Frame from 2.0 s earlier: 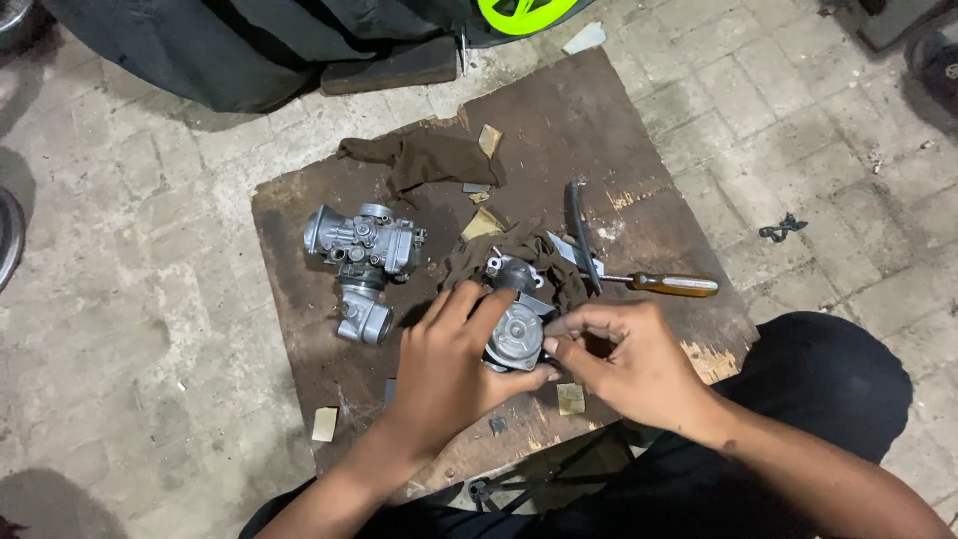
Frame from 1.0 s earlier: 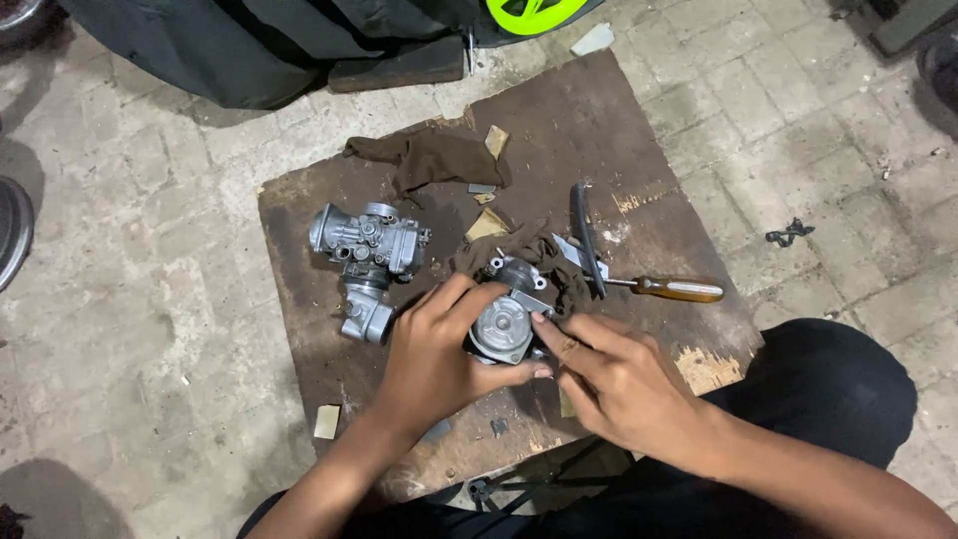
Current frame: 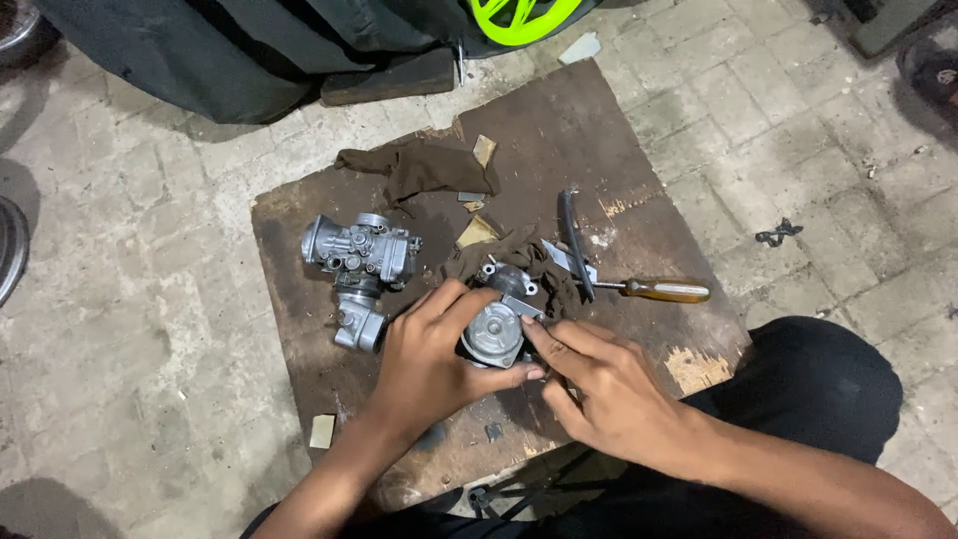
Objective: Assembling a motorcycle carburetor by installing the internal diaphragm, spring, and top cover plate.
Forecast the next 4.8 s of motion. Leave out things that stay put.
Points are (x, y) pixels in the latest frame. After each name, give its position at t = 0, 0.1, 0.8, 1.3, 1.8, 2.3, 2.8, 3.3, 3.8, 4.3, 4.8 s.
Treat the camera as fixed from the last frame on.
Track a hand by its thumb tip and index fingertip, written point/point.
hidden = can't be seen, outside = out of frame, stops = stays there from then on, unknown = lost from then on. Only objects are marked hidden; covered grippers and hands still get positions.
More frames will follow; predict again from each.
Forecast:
carburetor with round top cover: (497, 323) (497, 323) (498, 329) (504, 336) (506, 344) (507, 345) (509, 349) (506, 344) (496, 332) (482, 321) (480, 320)
small folded sandpaper scrap: hidden hidden (529, 342) hidden hidden hidden hidden hidden (546, 321) (546, 340) (545, 343)
left hand: (535, 375)/(496, 299) (526, 372)/(495, 298) (526, 380)/(503, 309) (527, 390)/(510, 316) (525, 398)/(516, 323) (527, 396)/(516, 325) (527, 400)/(520, 329) (525, 394)/(518, 323) (519, 377)/(501, 308) (514, 369)/(483, 299) (513, 364)/(478, 293)
right hand: (552, 377)/(529, 325) (552, 390)/(526, 330) (539, 346)/(533, 339) (539, 355)/(530, 350) (539, 354)/(543, 363) (543, 355)/(547, 364) (544, 363)/(546, 370) (545, 333)/(541, 342) (557, 320)/(549, 323) (555, 347)/(552, 343) (558, 346)/(552, 335)

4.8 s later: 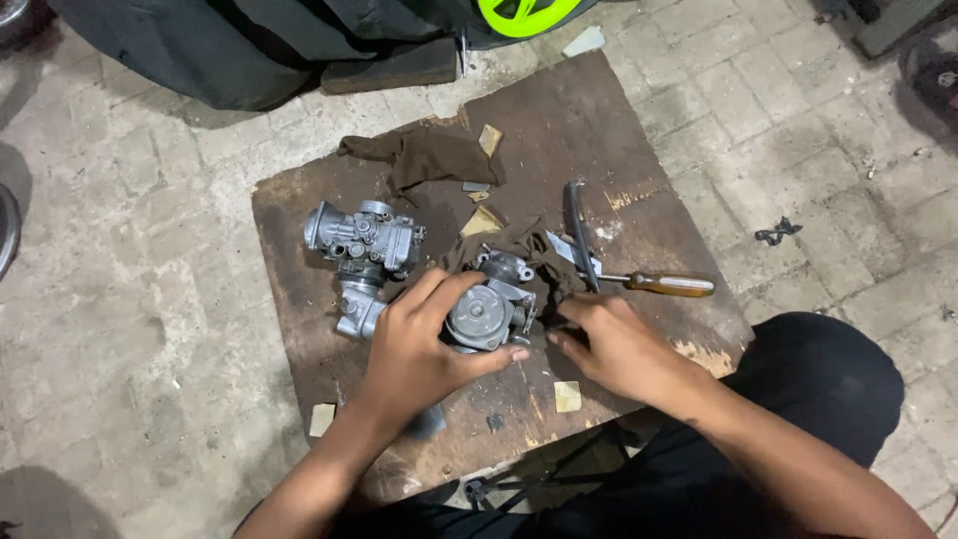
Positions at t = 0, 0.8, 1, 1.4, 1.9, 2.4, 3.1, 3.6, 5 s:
carburetor with round top cover: (486, 311) (487, 309) (484, 310) (486, 311) (483, 310) (483, 311) (483, 311) (485, 316) (512, 328)
small folded sandpaper scrap: (552, 335) (549, 339) (549, 339) (551, 329) (554, 315) (556, 333) hidden hidden hidden
left hand: (520, 356)/(485, 284) (517, 354)/(482, 284) (517, 354)/(482, 284) (518, 355)/(485, 284) (517, 354)/(482, 284) (517, 353)/(482, 284) (518, 355)/(482, 284) (515, 371)/(487, 292) (540, 370)/(510, 304)
right hand: (564, 339)/(558, 328) (555, 338)/(554, 333) (555, 349)/(565, 343) (553, 338)/(555, 332) (565, 324)/(558, 319) (565, 347)/(557, 333) (561, 342)/(560, 339) (560, 309)/(555, 307) (556, 345)/(556, 348)

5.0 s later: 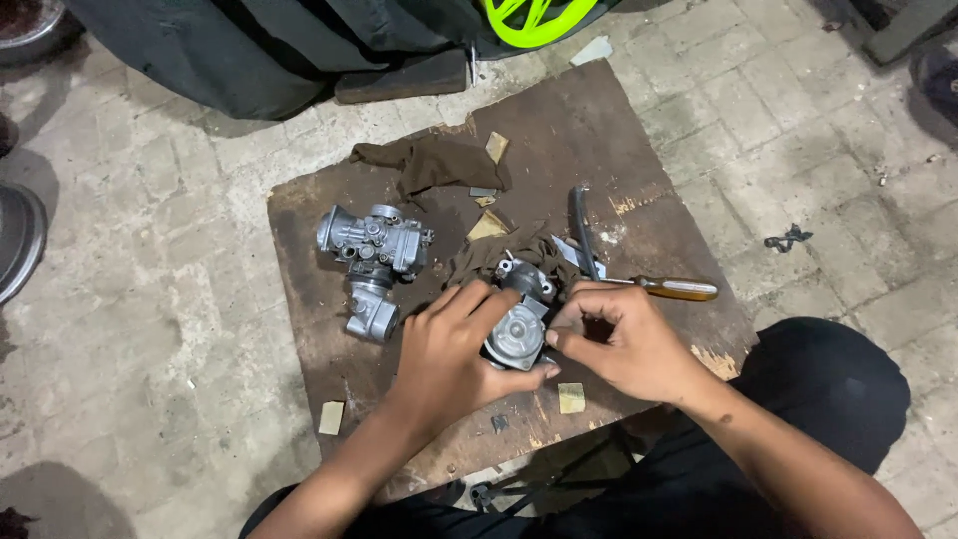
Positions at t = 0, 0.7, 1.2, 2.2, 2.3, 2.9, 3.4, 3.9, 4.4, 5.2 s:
left hand: (544, 368)/(514, 303) (559, 370)/(518, 307) (554, 360)/(513, 303) (550, 375)/(517, 310) (548, 371)/(514, 306) (550, 377)/(518, 312) (557, 383)/(523, 317) (548, 374)/(517, 315) (548, 381)/(519, 317) (540, 375)/(519, 313)

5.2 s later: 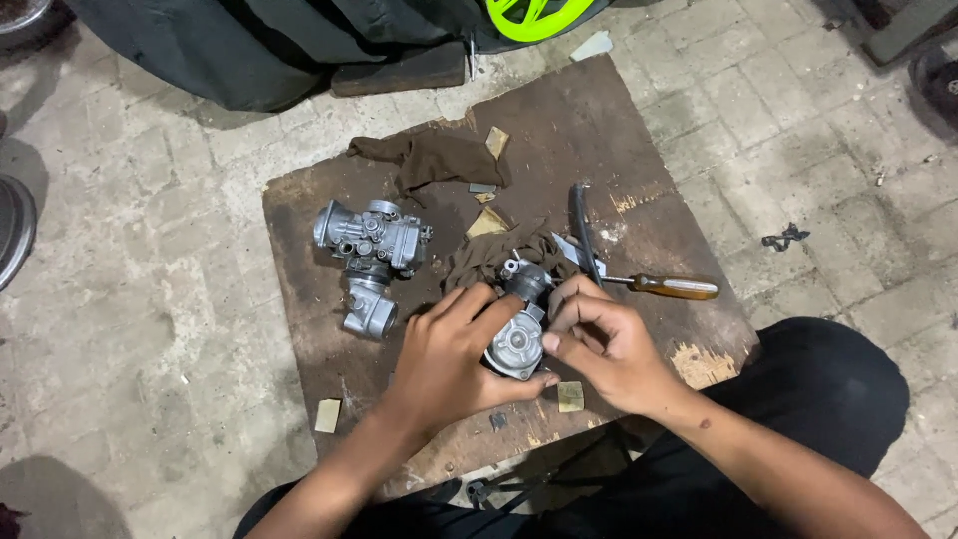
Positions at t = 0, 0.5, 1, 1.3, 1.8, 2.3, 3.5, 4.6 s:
carburetor with round top cover: (516, 334) (527, 334) (524, 335) (530, 342) (528, 343) (526, 337) (529, 347) (531, 347)
left hand: (540, 373)/(519, 311) (550, 373)/(524, 312) (547, 376)/(520, 314) (555, 391)/(530, 316) (550, 379)/(531, 290) (558, 385)/(514, 311) (559, 403)/(535, 311) (566, 382)/(527, 319)
right hand: (544, 342)/(553, 352) (543, 358)/(549, 332) (544, 345)/(551, 336) (545, 351)/(558, 343) (550, 347)/(540, 334) (549, 346)/(545, 346) (560, 340)/(555, 335) (571, 338)/(572, 334)

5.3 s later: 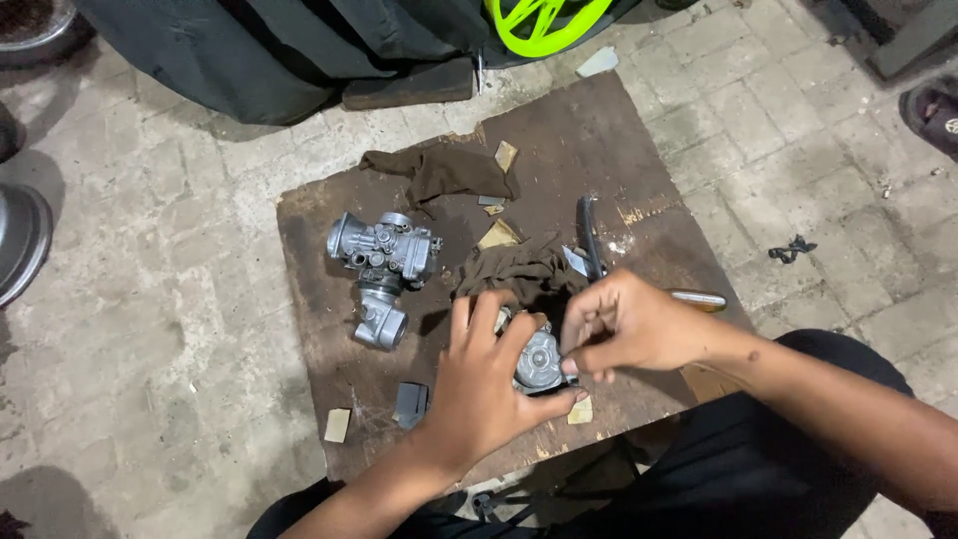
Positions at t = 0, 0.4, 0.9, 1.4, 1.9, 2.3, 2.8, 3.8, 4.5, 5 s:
carburetor with round top cover: (537, 361) (542, 363) (540, 363) (542, 362) (538, 359) (538, 359) (538, 358) (532, 353) (517, 315) (519, 312)
small folded sandpaper scrap: hidden hidden hidden (562, 347) (556, 337) (558, 342) (550, 324) hidden hidden hidden
left hand: (569, 394)/(535, 329) (576, 397)/(536, 332) (573, 395)/(540, 333) (575, 394)/(535, 333) (575, 395)/(527, 306) (578, 396)/(525, 304) (572, 392)/(525, 304) (564, 389)/(524, 307) (544, 348)/(521, 282) (553, 342)/(526, 268)
right hand: (573, 373)/(571, 366) (572, 357)/(575, 349) (573, 356)/(579, 347) (572, 357)/(566, 353) (566, 350)/(564, 343) (568, 354)/(569, 350) (561, 333)/(558, 326) (552, 327)/(545, 327) (560, 300)/(558, 300) (547, 281)/(544, 281)

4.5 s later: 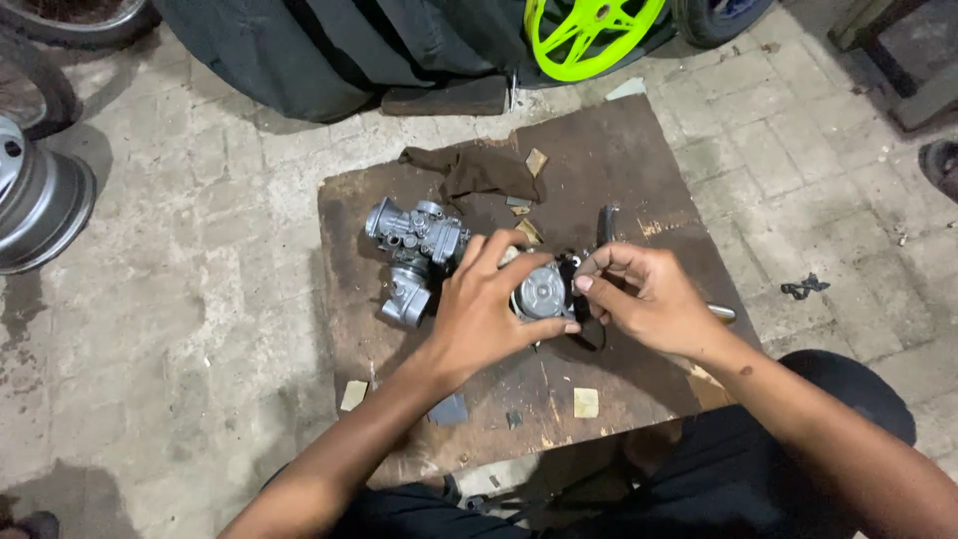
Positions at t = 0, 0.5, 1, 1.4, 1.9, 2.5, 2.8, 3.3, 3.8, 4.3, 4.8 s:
left hand: (565, 325)/(548, 262) (573, 322)/(554, 250) (582, 329)/(538, 245) (566, 332)/(529, 266) stops
right hand: (584, 283)/(582, 283) (573, 264)/(569, 265) (564, 267)/(557, 264) (569, 275)/(568, 275) (571, 275)/(571, 275) (576, 278)/(572, 276) (569, 274)/(565, 273) (577, 284)/(571, 283) stops

